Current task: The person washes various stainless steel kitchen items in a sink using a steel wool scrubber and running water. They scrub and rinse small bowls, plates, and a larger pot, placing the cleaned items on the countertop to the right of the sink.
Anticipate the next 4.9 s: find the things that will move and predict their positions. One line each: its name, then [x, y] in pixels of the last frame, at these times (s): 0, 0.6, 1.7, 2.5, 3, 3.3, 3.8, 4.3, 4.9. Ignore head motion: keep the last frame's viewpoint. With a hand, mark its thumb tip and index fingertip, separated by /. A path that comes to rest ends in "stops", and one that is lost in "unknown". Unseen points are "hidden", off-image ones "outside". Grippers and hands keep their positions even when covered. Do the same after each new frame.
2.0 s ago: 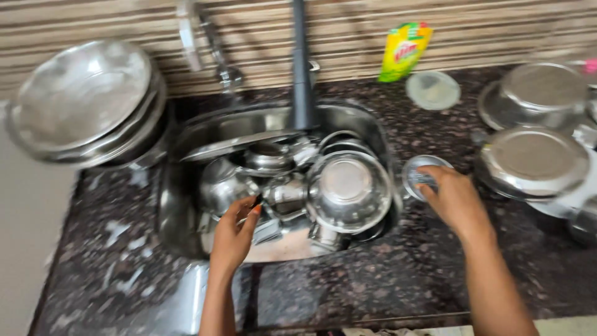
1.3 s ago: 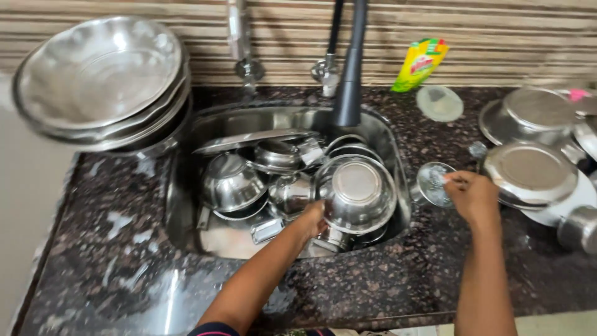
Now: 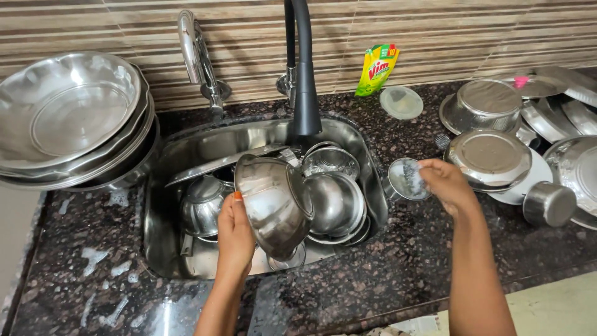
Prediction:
large steel bowl: [273, 205] [276, 213] [283, 213] [249, 213] [269, 211] [266, 218] [267, 220] [260, 227] [245, 205]
steel wool scrubber: [415, 176] [425, 168] [355, 173] [243, 196] [260, 183] [269, 176] [275, 179] [250, 203] [274, 150]
left hand: [237, 195]/[255, 201] [240, 203]/[259, 203] [248, 201]/[264, 202] [222, 206]/[246, 209] [228, 206]/[248, 216] [226, 210]/[243, 226] [231, 196]/[237, 214] [225, 207]/[233, 228] [192, 211]/[215, 226]
right hand: [419, 173]/[414, 167] [430, 149]/[425, 150] [359, 158]/[349, 156] [246, 191]/[234, 167] [246, 212]/[232, 205] [266, 173]/[261, 175] [276, 169]/[273, 174] [248, 193]/[244, 188] [270, 141]/[262, 146]

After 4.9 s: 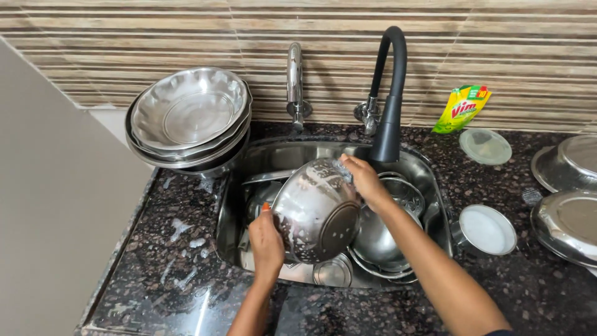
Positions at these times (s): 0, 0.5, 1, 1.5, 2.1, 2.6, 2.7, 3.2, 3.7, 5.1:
large steel bowl: [316, 211] [302, 216] [290, 215] [309, 223] [328, 256] [331, 267] [326, 257] [313, 232] [310, 201] [308, 215]
steel wool scrubber: [344, 170] [341, 185] [348, 189] [355, 192] [362, 246] [313, 235] [325, 265] [308, 205] [312, 249] hidden
left hand: [266, 209]/[281, 227] [248, 210]/[273, 208] [246, 216]/[268, 208] [250, 220]/[271, 236] [288, 249]/[286, 221] [288, 263]/[292, 222] [286, 258]/[288, 215] [288, 221]/[288, 196] [278, 202]/[274, 181] [281, 227]/[285, 211]
right hand: [342, 161]/[334, 164] [335, 176]/[320, 176] [305, 206]/[300, 191] [361, 180]/[350, 183] [364, 223]/[343, 232] [326, 256]/[314, 239] [349, 283]/[326, 268] [316, 221]/[307, 201] [315, 264]/[306, 238] [354, 259]/[330, 254]

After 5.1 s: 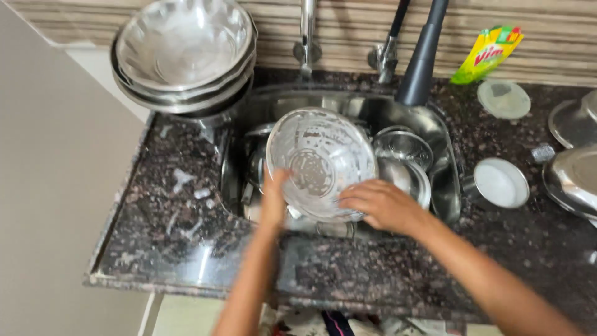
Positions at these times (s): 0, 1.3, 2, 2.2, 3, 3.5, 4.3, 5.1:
large steel bowl: [321, 164] [174, 199] [167, 189] stops
steel wool scrubber: hidden [378, 177] [388, 164] [397, 162] [416, 150] [352, 146] [346, 172] [348, 189]
round steel container: [324, 136] [324, 136] [331, 136] [335, 137] [362, 145] [359, 159] [349, 163] [347, 167]
left hand: [293, 175]/[296, 159] [152, 237]/[145, 231] [332, 145]/[333, 137] [344, 146]/[330, 137] [345, 140]/[355, 148] [327, 152]/[358, 154] [330, 165]/[339, 166] [332, 166]/[321, 155]
right hand: [366, 208]/[342, 203] [370, 184]/[366, 168] [387, 163]/[380, 156] [398, 160]/[389, 154] [417, 155]/[411, 146] [355, 162]/[343, 154] [351, 173]/[342, 167] [344, 206]/[337, 192]

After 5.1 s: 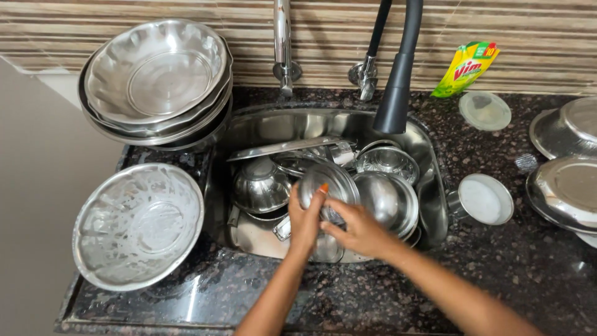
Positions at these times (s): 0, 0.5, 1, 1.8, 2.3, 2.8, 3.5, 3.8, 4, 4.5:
steel wool scrubber: [332, 213] [338, 226] [323, 205] [346, 197] [293, 168] [342, 207] [338, 207] [325, 206] [351, 183] [364, 186]
round steel container: [327, 194] [324, 203] [328, 215] [330, 212] [345, 229] [315, 197] [329, 207] [328, 208] [332, 204] [342, 207]
left hand: [314, 191]/[303, 179] [300, 192]/[296, 176] [307, 196]/[315, 183] [301, 195]/[308, 183] [336, 211]/[336, 201] [288, 190]/[288, 179] [318, 194]/[328, 209] [306, 194]/[314, 221] [296, 194]/[302, 220] [299, 190]/[303, 217]
right hand: [328, 232]/[321, 216] [336, 241]/[322, 221] [324, 217]/[316, 211] [334, 211]/[333, 204] [282, 182]/[294, 164] [336, 202]/[335, 186] [330, 216]/[330, 208] [340, 201]/[328, 188] [348, 182]/[340, 184] [370, 172]/[357, 180]

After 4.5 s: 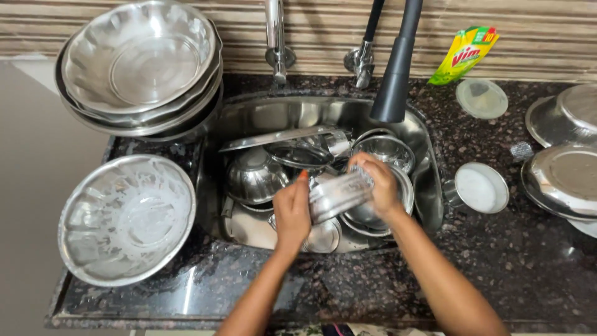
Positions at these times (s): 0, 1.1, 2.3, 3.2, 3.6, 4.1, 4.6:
steel wool scrubber: [361, 174] [321, 186] hidden [374, 189] [386, 187] [409, 184] [367, 188]
round steel container: [338, 195] [326, 207] [322, 192] [121, 225] [112, 221] stops
small ribbed steel container: [322, 236] [322, 236] [322, 236] [322, 236] [320, 237] [316, 230] [333, 182]
left hand: [295, 177]/[299, 204] [297, 182]/[314, 179] [351, 217]/[349, 223] [149, 225]/[130, 227] [305, 237]/[314, 232] [297, 242]/[296, 241] [314, 180]/[321, 180]
right hand: [366, 159]/[353, 167] [319, 190]/[307, 168] [347, 189]/[334, 193] [383, 173]/[364, 168] [404, 164]/[374, 162] [434, 163]/[404, 160] [372, 174]/[365, 159]

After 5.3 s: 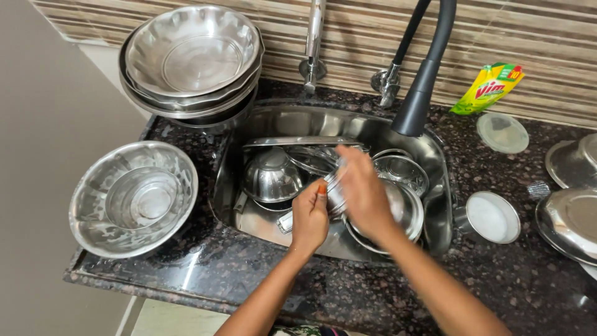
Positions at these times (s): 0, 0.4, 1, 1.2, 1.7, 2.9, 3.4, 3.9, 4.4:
steel wool scrubber: [342, 175] [372, 183] [372, 186] [381, 185] hidden [323, 203] [352, 186] [337, 207] [339, 209]
small ribbed steel container: [334, 194] [347, 199] [350, 211] [347, 225] [334, 217] [333, 186] [330, 197] [335, 196] [336, 196]
left hand: [325, 187]/[332, 195] [318, 196]/[326, 195] [334, 188]/[330, 201] [338, 191]/[338, 197] [320, 180]/[320, 182] [318, 166]/[335, 175] [310, 173]/[329, 165] [318, 179]/[336, 163] [323, 179]/[337, 160]
right hand: [349, 168]/[338, 151] [373, 167]/[356, 166] [376, 173]/[364, 183] [391, 166]/[377, 183] [339, 208]/[338, 198] [327, 221]/[322, 202] [347, 193]/[347, 173] [338, 224]/[328, 218] [341, 220]/[336, 216]

